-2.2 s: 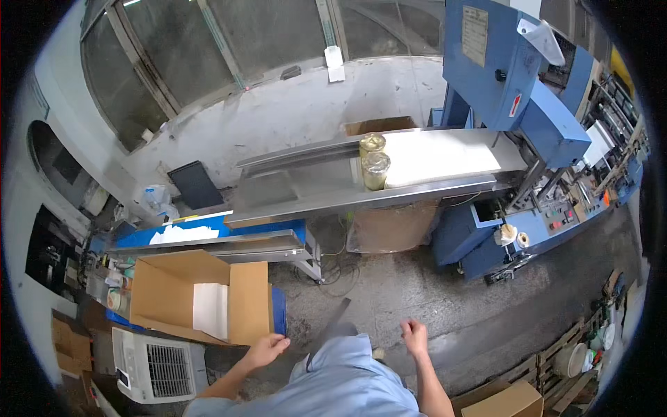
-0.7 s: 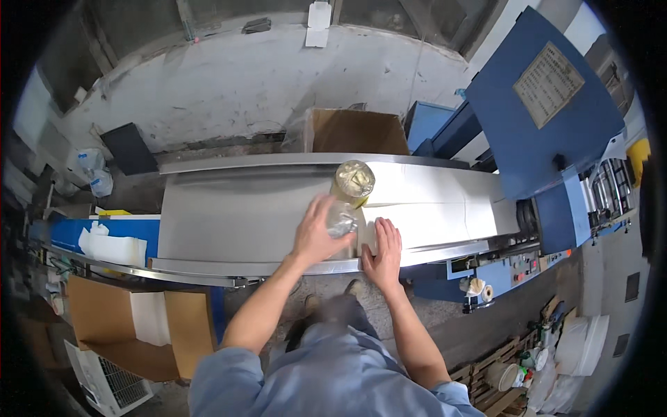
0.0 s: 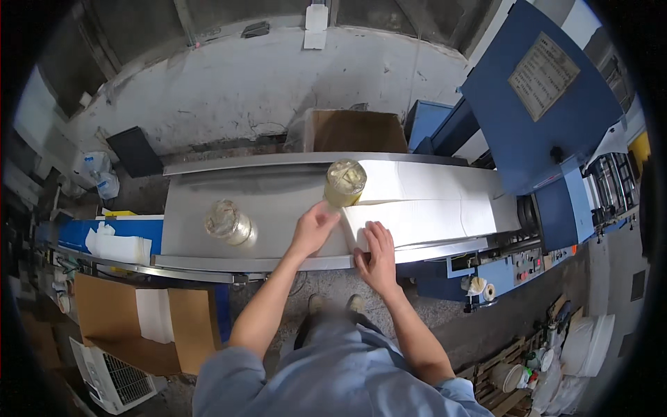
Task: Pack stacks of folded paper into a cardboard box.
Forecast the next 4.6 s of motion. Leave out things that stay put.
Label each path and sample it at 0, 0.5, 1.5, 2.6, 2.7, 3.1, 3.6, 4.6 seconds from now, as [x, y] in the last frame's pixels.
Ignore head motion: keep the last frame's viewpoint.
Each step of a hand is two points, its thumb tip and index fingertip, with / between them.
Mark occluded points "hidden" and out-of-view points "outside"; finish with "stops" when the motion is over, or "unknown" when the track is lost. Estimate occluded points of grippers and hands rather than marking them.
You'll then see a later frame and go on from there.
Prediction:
stack of white folded paper: [404, 223] [393, 222] [391, 223] [333, 227] [332, 226] [338, 226] [346, 225] [237, 298]
left hand: [336, 215]/[330, 204] [335, 220]/[327, 211] [342, 228]/[334, 221] [278, 221]/[268, 219] [270, 220]/[263, 219] [287, 210]/[274, 208] [312, 214]/[296, 206] [208, 334]/[179, 330]
right hand: [360, 252]/[366, 231] [435, 257]/[443, 247] [446, 237]/[450, 233] [392, 232]/[398, 232] [400, 222]/[407, 216] [387, 220]/[401, 209] [382, 225]/[403, 205] [262, 296]/[281, 246]

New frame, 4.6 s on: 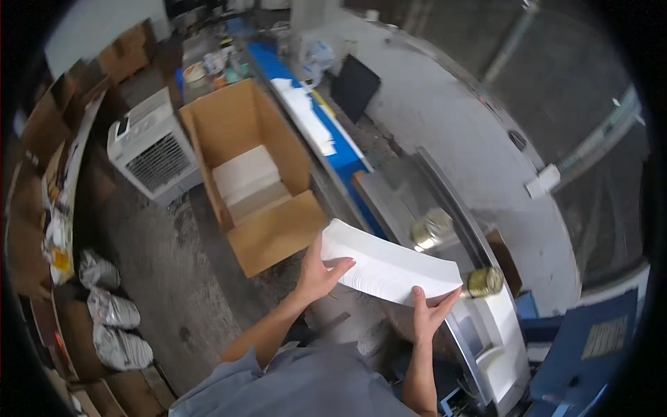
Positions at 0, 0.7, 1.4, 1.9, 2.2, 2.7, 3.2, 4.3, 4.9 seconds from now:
stack of white folded paper: [389, 267] [280, 181] [234, 181] [255, 194] [255, 196] [257, 199] [260, 197] [262, 209] [267, 206]
left hand: [348, 259]/[332, 228] [247, 191]/[233, 185] [212, 188]/[200, 190] [236, 194]/[230, 199] [240, 195]/[230, 203] [241, 200]/[229, 206] [240, 198]/[228, 207] [262, 234]/[256, 232] [270, 233]/[264, 236]
right hand: [419, 287]/[459, 278] [298, 172]/[323, 148] [254, 171]/[265, 154] [269, 183]/[280, 173] [266, 186]/[278, 180] [267, 189]/[281, 179] [273, 183]/[287, 174] [287, 195]/[288, 198] [245, 231]/[242, 228]

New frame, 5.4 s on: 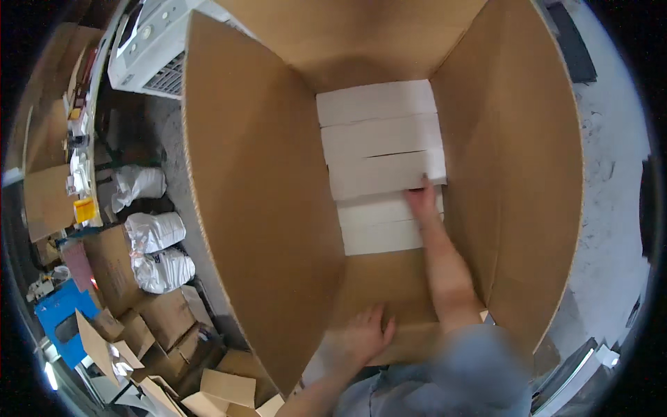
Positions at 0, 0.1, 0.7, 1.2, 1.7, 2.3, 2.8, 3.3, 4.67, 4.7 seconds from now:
stack of white folded paper: [387, 174] [399, 170] [393, 172] [390, 169] [401, 171] [401, 171] hidden hidden hidden hidden
left hand: [393, 318]/[381, 306] [399, 318]/[388, 307] [398, 317]/[388, 302] [394, 316]/[383, 304] [390, 308]/[384, 295] [438, 413]/[444, 399] outside outside outside outside
right hand: [425, 176]/[418, 170] [450, 176]/[444, 173] [415, 171]/[398, 170] [453, 168]/[444, 163] [409, 217]/[408, 213] [445, 408]/[454, 392] outside outside outside outside

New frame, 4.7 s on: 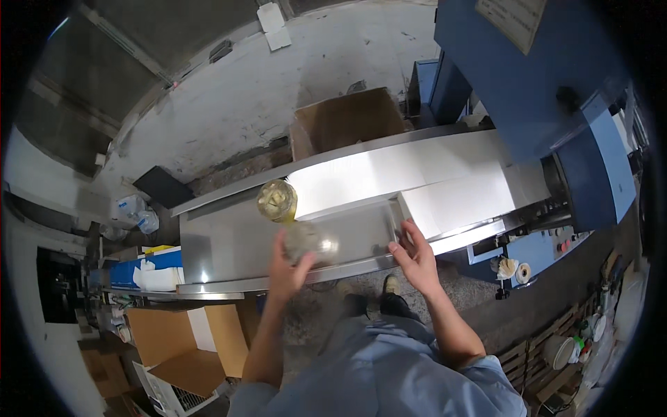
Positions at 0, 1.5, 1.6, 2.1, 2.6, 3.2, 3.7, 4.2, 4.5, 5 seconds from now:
silver tape-wrapped cylindrical weight: [310, 244] [393, 227] stops
yellow tape-wrapped cylindrical weight: [277, 201] [207, 229] [207, 235] stops
stack of white folded paper: [361, 177] [359, 179] [352, 181] [348, 186] [348, 185] [316, 199] [306, 203] [307, 197] [280, 206] [227, 278]
left hand: [311, 256]/[285, 231] [227, 228]/[217, 215] [255, 220]/[248, 211] [299, 200]/[290, 188] [299, 201]/[292, 190] [266, 214]/[260, 204] [255, 208]/[249, 206] [262, 207]/[253, 198] [230, 240]/[210, 225] [202, 321]/[180, 318]
right hand: [393, 247]/[403, 223] [307, 219]/[309, 188] [302, 220]/[304, 191] [407, 181]/[412, 170] [406, 178]/[410, 168] [361, 184]/[366, 178] [338, 184]/[358, 178] [320, 199]/[350, 172] [302, 221]/[334, 174] [247, 275]/[253, 227]

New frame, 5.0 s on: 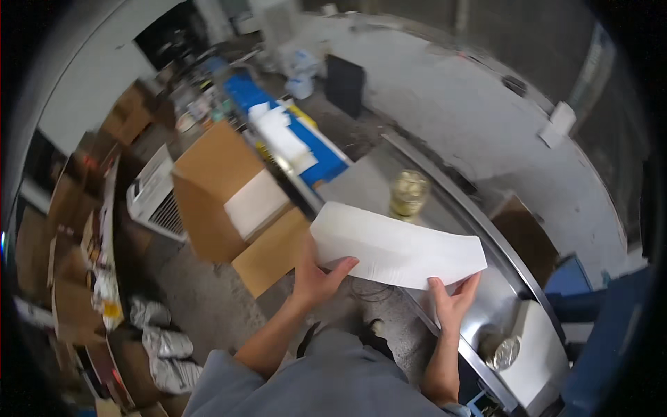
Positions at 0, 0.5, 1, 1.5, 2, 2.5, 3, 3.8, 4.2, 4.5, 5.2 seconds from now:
stack of white folded paper: [396, 250] [245, 234] [198, 195] [232, 200] [273, 231] [272, 232] [269, 234] [273, 232] [269, 236] [279, 240] [273, 241]
left hand: [351, 259]/[328, 228] [234, 254]/[214, 236] [196, 214]/[183, 207] [219, 207]/[211, 210] [260, 236]/[255, 242] [261, 242]/[258, 249] [260, 244]/[256, 251] [263, 231]/[260, 235] [264, 251]/[260, 253] stops
right hand: [431, 279]/[467, 256] [301, 244]/[327, 207] [236, 189]/[246, 164] [249, 191]/[259, 182] [293, 226]/[301, 216] [284, 223]/[296, 216] [280, 224]/[293, 214] [296, 229]/[298, 214] [288, 224]/[295, 214] [304, 218]/[308, 224] [295, 224]/[297, 231]

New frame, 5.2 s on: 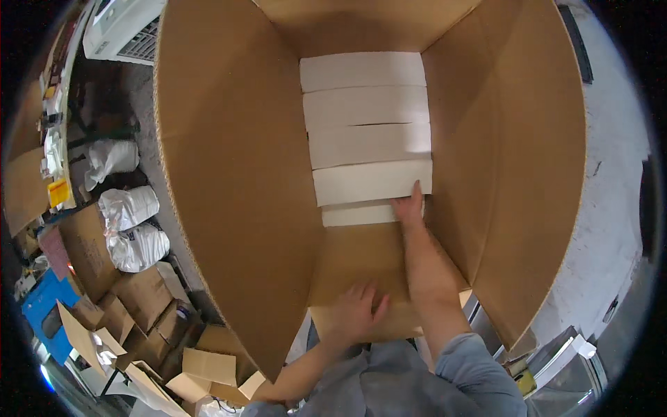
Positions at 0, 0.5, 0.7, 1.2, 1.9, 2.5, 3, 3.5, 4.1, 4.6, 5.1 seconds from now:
stack of white folded paper: [373, 181] [374, 181] [393, 179] [385, 180] [391, 183] [391, 183] hidden hidden hidden hidden hidden
left hand: [386, 298]/[374, 281] [381, 300]/[372, 281] [387, 300]/[379, 287] [390, 299]/[377, 283] [393, 289]/[381, 281] [417, 338]/[417, 327] outside/[463, 415] [475, 407]/[472, 401] [467, 414]/[471, 405] [470, 412]/[475, 404] [476, 406]/[483, 397]
right hand: [420, 180]/[408, 179] [354, 189]/[341, 181] [348, 190]/[341, 189] [431, 183]/[425, 180] [425, 199]/[435, 194] [419, 370]/[427, 361] [415, 397]/[420, 392] outside/[419, 414] outside outside outside

